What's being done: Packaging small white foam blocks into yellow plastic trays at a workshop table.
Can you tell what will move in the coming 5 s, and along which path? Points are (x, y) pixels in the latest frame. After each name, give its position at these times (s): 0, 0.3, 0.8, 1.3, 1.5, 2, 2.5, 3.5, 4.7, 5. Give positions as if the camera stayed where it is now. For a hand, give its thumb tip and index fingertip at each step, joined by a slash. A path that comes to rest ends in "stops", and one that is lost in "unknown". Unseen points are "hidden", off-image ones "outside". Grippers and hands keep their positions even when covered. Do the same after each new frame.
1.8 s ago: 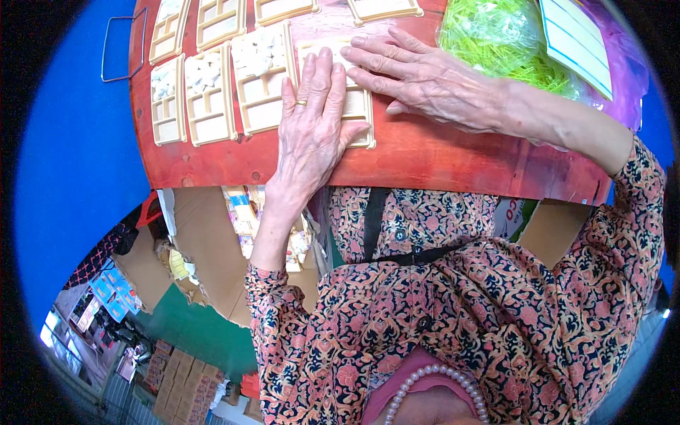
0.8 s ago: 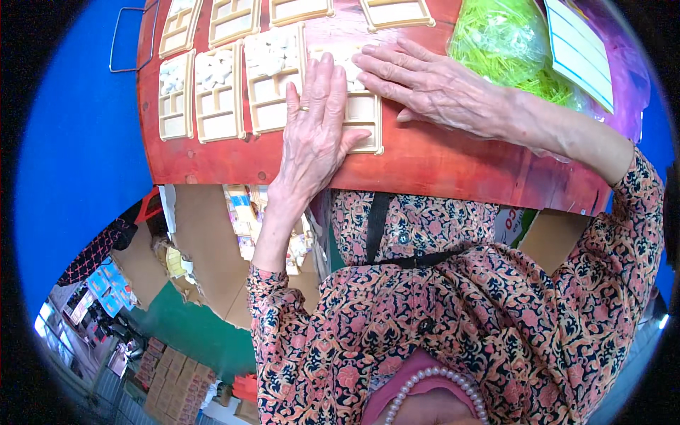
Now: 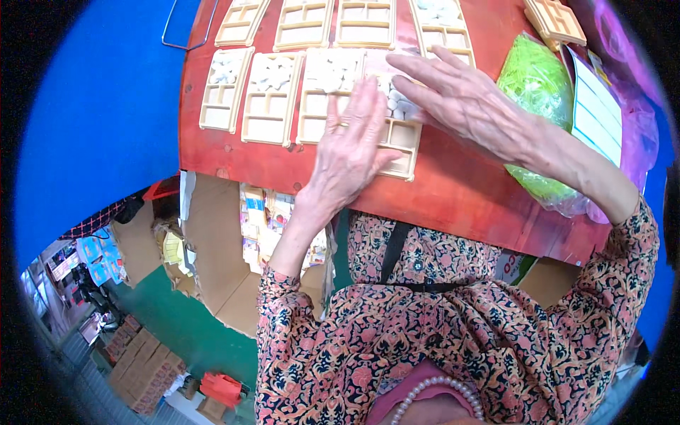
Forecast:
small white foam block: hidden hidden (336, 60) (298, 104) (302, 99) (292, 63) (289, 60) hidden hidden hidden
small white foam block: hidden hidden hidden hidden hidden (314, 108) (314, 108) hidden (323, 83) (324, 83)
left hand: (395, 159)/(383, 97) (333, 103)/(323, 80) (331, 95)/(324, 90) (317, 111)/(308, 109) (296, 106)/(285, 97) (262, 86)/(258, 80) (267, 94)/(266, 88) (266, 83)/(263, 71) (339, 118)/(287, 66) (337, 112)/(285, 57)
right hand: (422, 114)/(394, 78) (355, 62)/(338, 41) (354, 58)/(345, 51) (295, 105)/(307, 113) (292, 92)/(304, 104) (290, 61)/(297, 64) (295, 67)/(302, 62) (321, 117)/(325, 102) (333, 80)/(341, 71) (336, 83)/(345, 74)

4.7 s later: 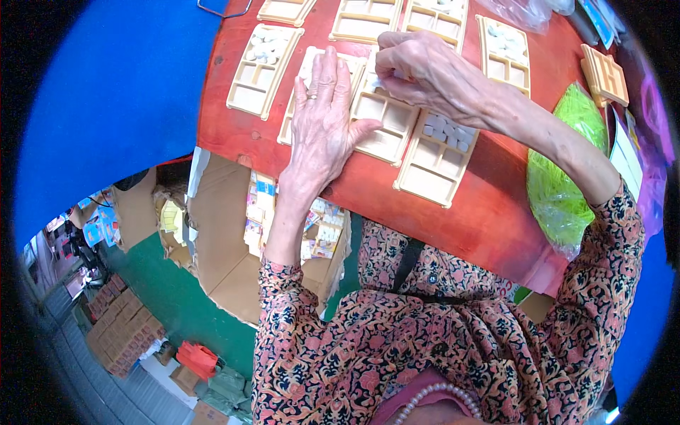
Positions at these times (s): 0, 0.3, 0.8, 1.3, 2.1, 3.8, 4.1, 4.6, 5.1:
small white foam block: (377, 82) (378, 82) (399, 80) hidden hidden hidden hidden hidden hidden
left hand: (381, 120)/(338, 57) (380, 114)/(339, 48) (361, 107)/(323, 47) (293, 112)/(272, 74) (299, 86)/(257, 52) (307, 95)/(265, 59) (313, 98)/(278, 57) (319, 97)/(281, 56) (290, 71)/(268, 39)
right hand: (387, 81)/(395, 74) (390, 86)/(400, 79) (407, 81)/(408, 78) outside (287, 72)/(266, 38) (274, 37)/(267, 28) (298, 80)/(287, 57) (294, 75)/(278, 51) (321, 91)/(300, 51)

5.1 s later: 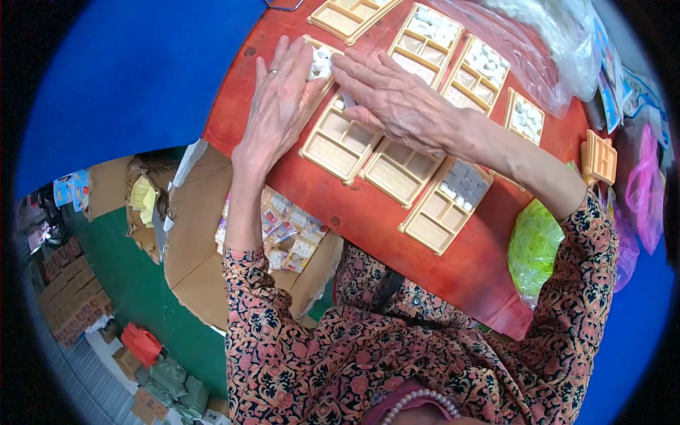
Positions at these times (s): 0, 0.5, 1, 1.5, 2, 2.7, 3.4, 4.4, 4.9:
left hand: (320, 81)/(309, 44) (317, 82)/(311, 45) (311, 95)/(291, 51) (316, 100)/(297, 56) (319, 98)/(298, 56) (306, 104)/(284, 59) (325, 111)/(311, 64) (316, 106)/(305, 60) (324, 113)/(312, 65)
right hand: (349, 110)/(337, 66) (336, 105)/(326, 62) (339, 107)/(326, 60) (330, 116)/(314, 68) (311, 93)/(303, 52) (331, 73)/(314, 46) (339, 97)/(321, 64) (471, 41)/(468, 29) (424, 100)/(420, 91)

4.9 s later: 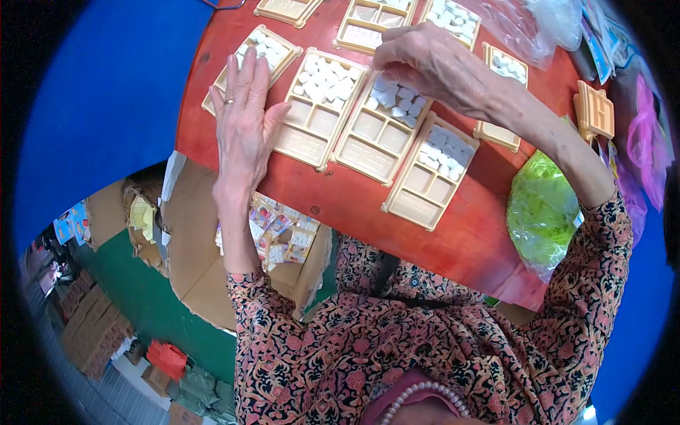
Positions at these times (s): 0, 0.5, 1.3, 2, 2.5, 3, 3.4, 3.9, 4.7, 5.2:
small white foam block: (385, 96) (385, 96) (386, 104) (460, 87) (454, 104) (440, 106) (439, 106) hidden hidden (496, 57)
left hand: (286, 104)/(263, 58) (343, 128)/(328, 65) (350, 131)/(344, 69) (383, 166)/(388, 96) (386, 170)/(394, 116) (391, 163)/(390, 107) (397, 172)/(377, 106) (395, 177)/(394, 103) (381, 171)/(380, 97) (380, 173)/(390, 101)
right hand: (388, 70)/(383, 61) (410, 75)/(411, 70) (396, 106)/(397, 97) (471, 90)/(470, 84) (465, 106)/(468, 102) (455, 111)/(455, 107) (445, 114)/(447, 106) (448, 127)/(449, 121) (439, 116)/(439, 111) (502, 63)/(503, 57)

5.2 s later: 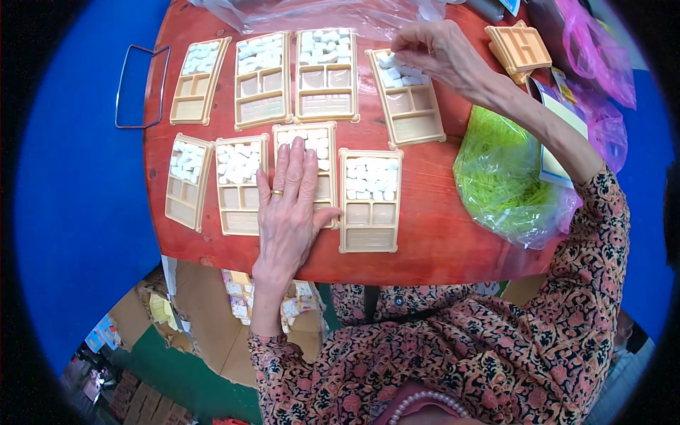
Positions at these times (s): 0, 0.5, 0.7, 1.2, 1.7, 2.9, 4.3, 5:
right hand: (400, 57)/(399, 50) (395, 61)/(389, 53) (401, 60)/(397, 53) (400, 71)/(392, 64) (410, 74)/(399, 44) (387, 191)/(360, 135) (386, 228)/(343, 173) (359, 4)/outside

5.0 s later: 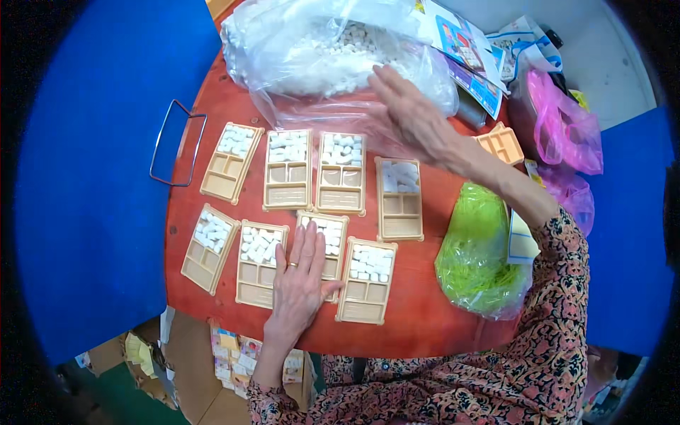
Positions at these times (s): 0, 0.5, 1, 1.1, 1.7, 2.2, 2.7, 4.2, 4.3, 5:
small white foam block: hidden hidden (365, 28) (352, 42) (196, 222) (205, 222) hidden hidden hidden hidden
left hand: (338, 286)/(314, 236) (318, 304)/(283, 259) (231, 262)/(198, 233) (234, 262)/(201, 233) (240, 258)/(204, 230) (239, 261)/(206, 232) (231, 261)/(193, 228) (230, 259)/(195, 226) (230, 259)/(197, 225) (232, 255)/(197, 220)
right hand: (368, 115)/(365, 78) (355, 41)/(350, 38) (365, 30)/(368, 24) (359, 40)/(359, 35) (197, 221)/(198, 213) (212, 224)/(208, 220) (212, 188)/(204, 182) (231, 255)/(225, 245) (232, 254)/(227, 243) (252, 215)/(242, 206)

